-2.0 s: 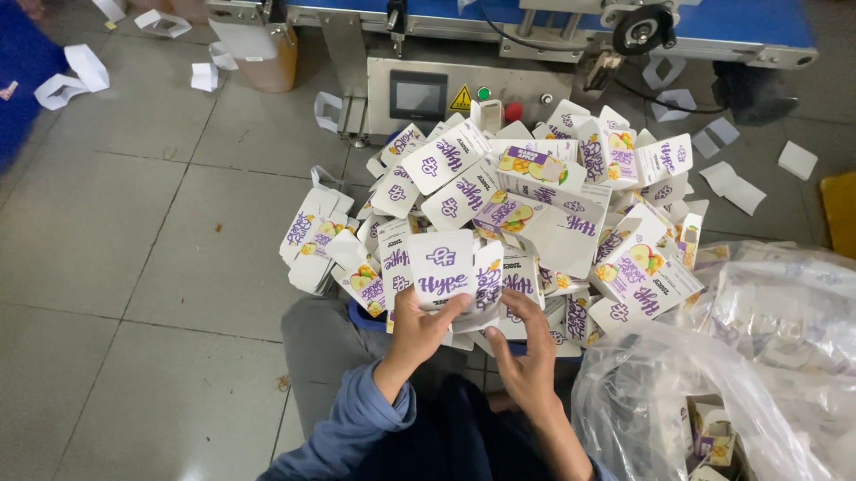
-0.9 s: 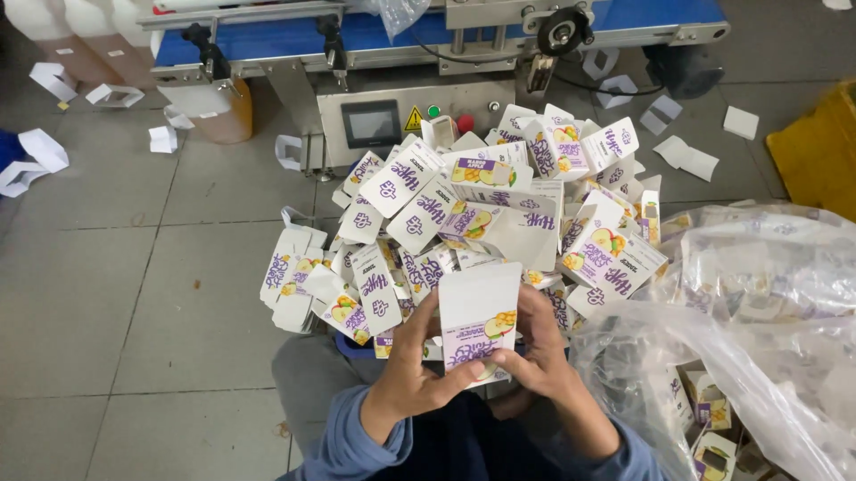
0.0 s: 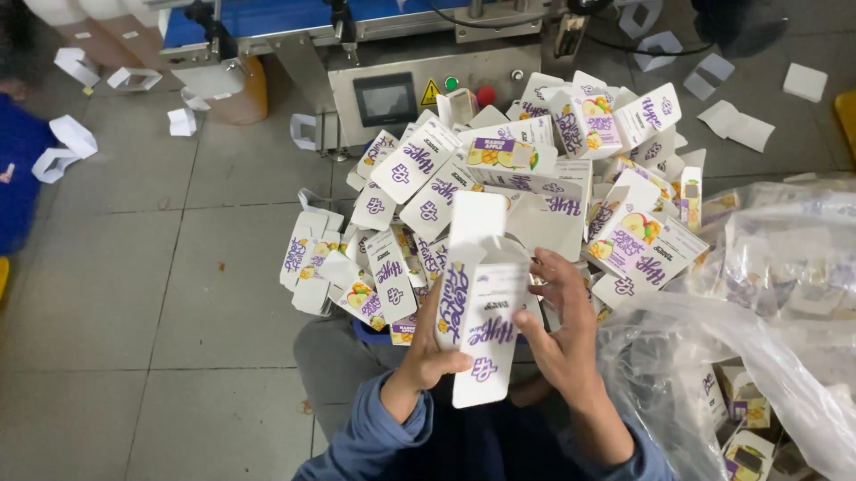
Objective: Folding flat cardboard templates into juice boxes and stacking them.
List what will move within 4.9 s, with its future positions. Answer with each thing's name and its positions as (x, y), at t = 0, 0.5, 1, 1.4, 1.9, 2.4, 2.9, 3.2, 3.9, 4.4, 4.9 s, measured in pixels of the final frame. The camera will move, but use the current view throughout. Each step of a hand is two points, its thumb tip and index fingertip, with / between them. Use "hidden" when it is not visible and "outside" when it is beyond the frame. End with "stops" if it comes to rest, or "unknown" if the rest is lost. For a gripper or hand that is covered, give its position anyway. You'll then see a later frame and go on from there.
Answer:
white and purple juice carton: (481, 305) (487, 333) (485, 306) (494, 318) (493, 321) (493, 326) (493, 342) (531, 343) (618, 132) (644, 160) (644, 160)
left hand: (475, 350)/(458, 270) (483, 318)/(478, 292) (505, 336)/(453, 265) (499, 344)/(473, 280) (507, 346)/(477, 279) (505, 355)/(479, 276) (510, 370)/(484, 294) (494, 413)/(463, 307) (408, 342)/(391, 313) (289, 275)/(267, 265) (339, 276)/(290, 258)
right hand: (512, 312)/(541, 259) (497, 305)/(508, 301) (494, 299)/(507, 289) (508, 297)/(501, 274) (506, 294)/(491, 275) (497, 319)/(494, 281) (525, 353)/(516, 324) (605, 341)/(603, 308) (667, 161)/(689, 148) unknown

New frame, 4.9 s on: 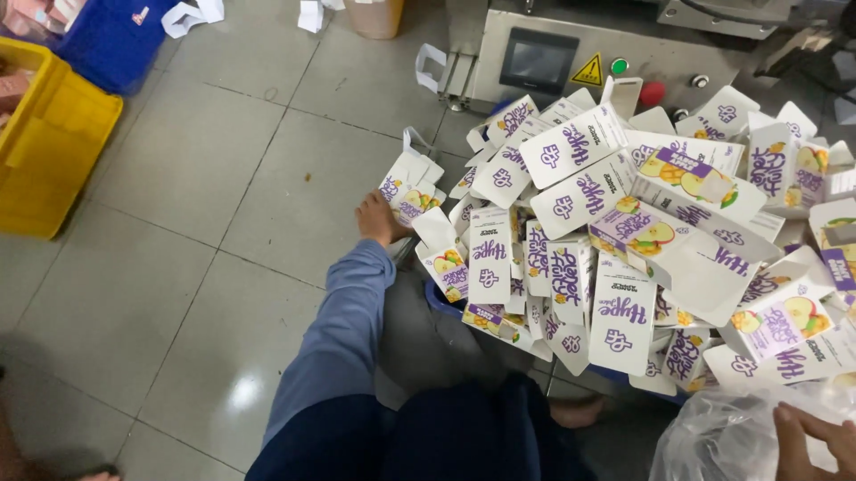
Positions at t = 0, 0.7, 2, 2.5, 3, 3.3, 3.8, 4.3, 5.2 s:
white and purple juice carton: (405, 195) (395, 189) (610, 323) (639, 345) (606, 362) (617, 390) (596, 389) (605, 361) (609, 343)
left hand: (420, 228)/(380, 193) (407, 227)/(361, 183) (568, 322)/(582, 274) (572, 383)/(573, 305) (581, 380)/(565, 272) (584, 399)/(591, 343) (577, 372)/(570, 345) (582, 381)/(581, 294) (601, 376)/(575, 298)
right hand: (785, 412)/(780, 412) (735, 387)/(747, 382) (651, 347)/(675, 283) (628, 382)/(693, 320) (609, 369)/(654, 305) (621, 385)/(619, 355) (600, 380)/(610, 373) (608, 371)/(682, 308) (594, 372)/(616, 342)

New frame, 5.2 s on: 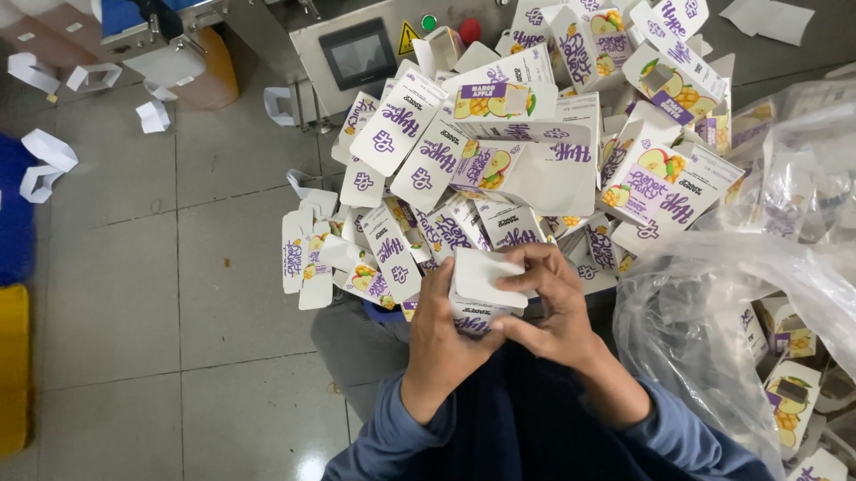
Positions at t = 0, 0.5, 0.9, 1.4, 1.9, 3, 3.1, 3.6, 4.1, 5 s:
white and purple juice carton: (487, 291) (509, 301) (498, 297) (494, 344) (545, 352) (580, 299) (567, 300) (571, 301) (541, 344) (541, 344)
white and purple juice carton: hidden hidden hidden hidden hidden hidden hidden hidden (308, 251) (259, 257)
left hand: (508, 318)/(448, 265) (506, 327)/(474, 272) (509, 326)/(467, 260) (487, 379)/(467, 307) (525, 391)/(524, 310) (490, 365)/(473, 319) (491, 366)/(474, 321) (471, 346)/(459, 311) (325, 266)/(293, 265) (300, 279)/(269, 271)
right hand: (493, 321)/(499, 284) (516, 280)/(508, 261) (517, 287)/(495, 261) (493, 356)/(492, 318) (541, 369)/(544, 326) (577, 280)/(585, 265) (561, 278)/(575, 261) (576, 281)/(585, 272) (598, 287)/(611, 307) (569, 306)/(571, 299)

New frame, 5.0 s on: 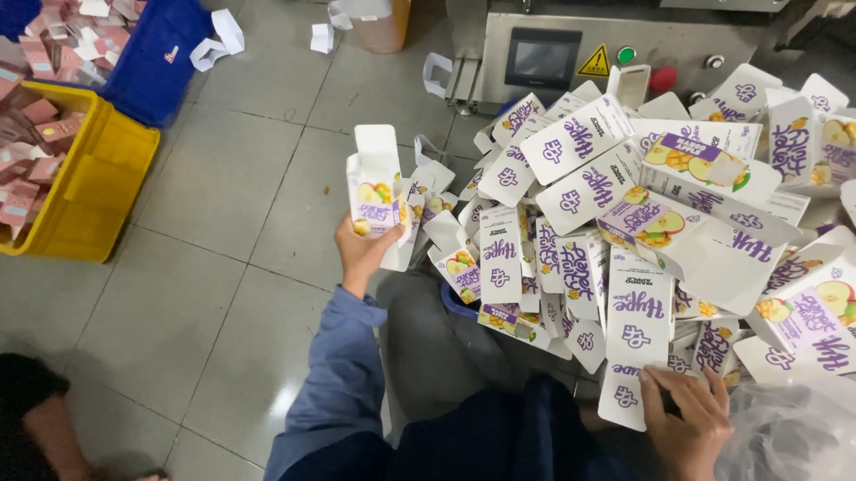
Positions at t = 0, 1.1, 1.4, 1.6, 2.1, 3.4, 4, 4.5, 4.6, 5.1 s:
white and purple juice carton: (376, 194) (584, 301) (562, 320) (565, 338) (560, 335) (559, 309) stops
left hand: (400, 230)/(377, 210) (521, 382)/(525, 273) (585, 382)/(558, 280) (588, 381)/(583, 314) (577, 318)/(572, 305) (563, 340)/(539, 276) (566, 344)/(543, 264) (579, 346)/(539, 264) (581, 347)/(544, 267) (585, 343)/(564, 266)
right hand: (646, 377)/(653, 371) (603, 359)/(653, 308) (586, 356)/(652, 295) (596, 358)/(609, 325) (596, 288)/(603, 323) (586, 326)/(600, 302) (591, 314)/(576, 283) (563, 310)/(578, 278) (561, 314)/(587, 300) (570, 312)/(596, 304)

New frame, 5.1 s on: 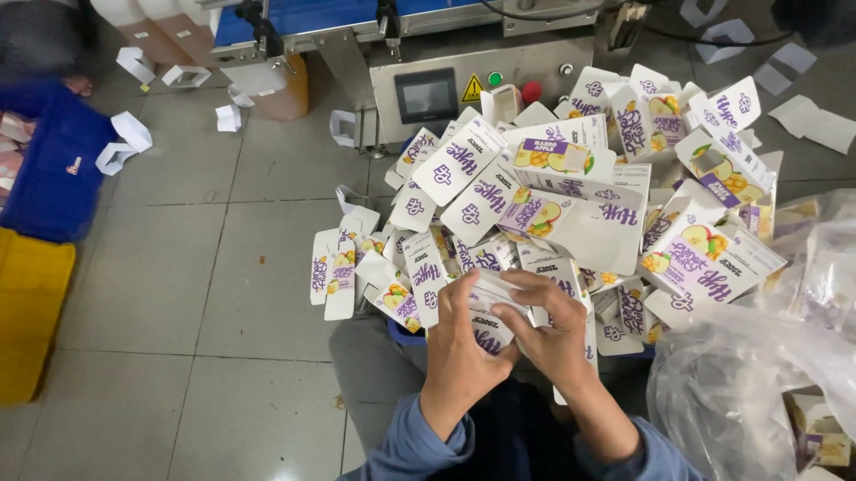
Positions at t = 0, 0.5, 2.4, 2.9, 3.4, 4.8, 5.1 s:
white and purple juice carton: (495, 311) (488, 309) (682, 182) stops
white and purple juice carton: (333, 273) (333, 273) (330, 255) (307, 253) (304, 250) (575, 364) (570, 370)
left hand: (517, 337)/(477, 271) (518, 335)/(470, 276) (345, 264)/(302, 259) (344, 270)/(292, 266) (353, 271)/(332, 258) (579, 366)/(555, 322) (554, 339)/(547, 338)

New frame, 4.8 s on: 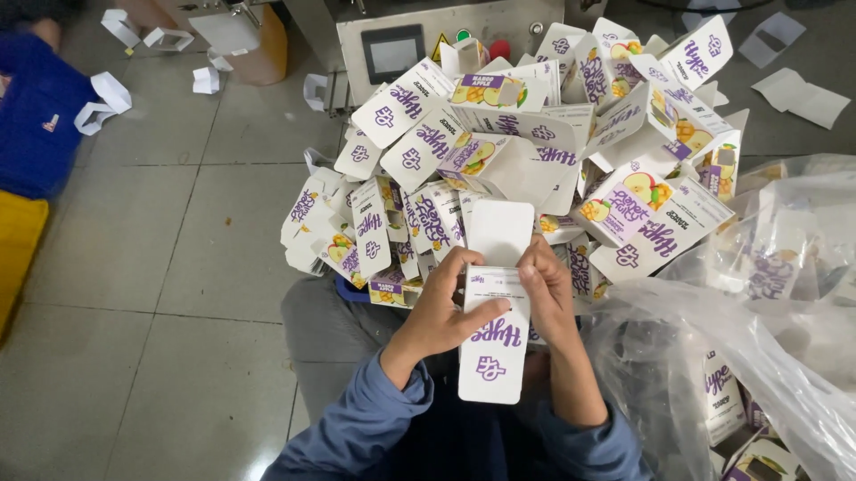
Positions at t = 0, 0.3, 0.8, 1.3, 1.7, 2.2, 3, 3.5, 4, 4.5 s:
white and purple juice carton: (496, 305) (488, 308) (477, 293) (477, 267) (472, 275) (482, 282) (457, 278) (509, 331) (521, 308) (512, 298)
left hand: (501, 307)/(484, 266) (473, 276)/(474, 281) (474, 281)/(464, 260) (492, 313)/(456, 237) (478, 313)/(438, 246) (479, 323)/(447, 237) (475, 311)/(434, 225) (504, 362)/(496, 297) (548, 332)/(549, 300) (550, 345)/(566, 316)
right hand: (523, 264)/(515, 287) (524, 271)/(513, 267) (510, 274)/(516, 280) (494, 270)/(549, 210) (488, 286)/(493, 273) (500, 267)/(494, 244) (457, 283)/(467, 251) (754, 299)/(797, 279) (719, 286)/(725, 277) (706, 278)/(710, 272)

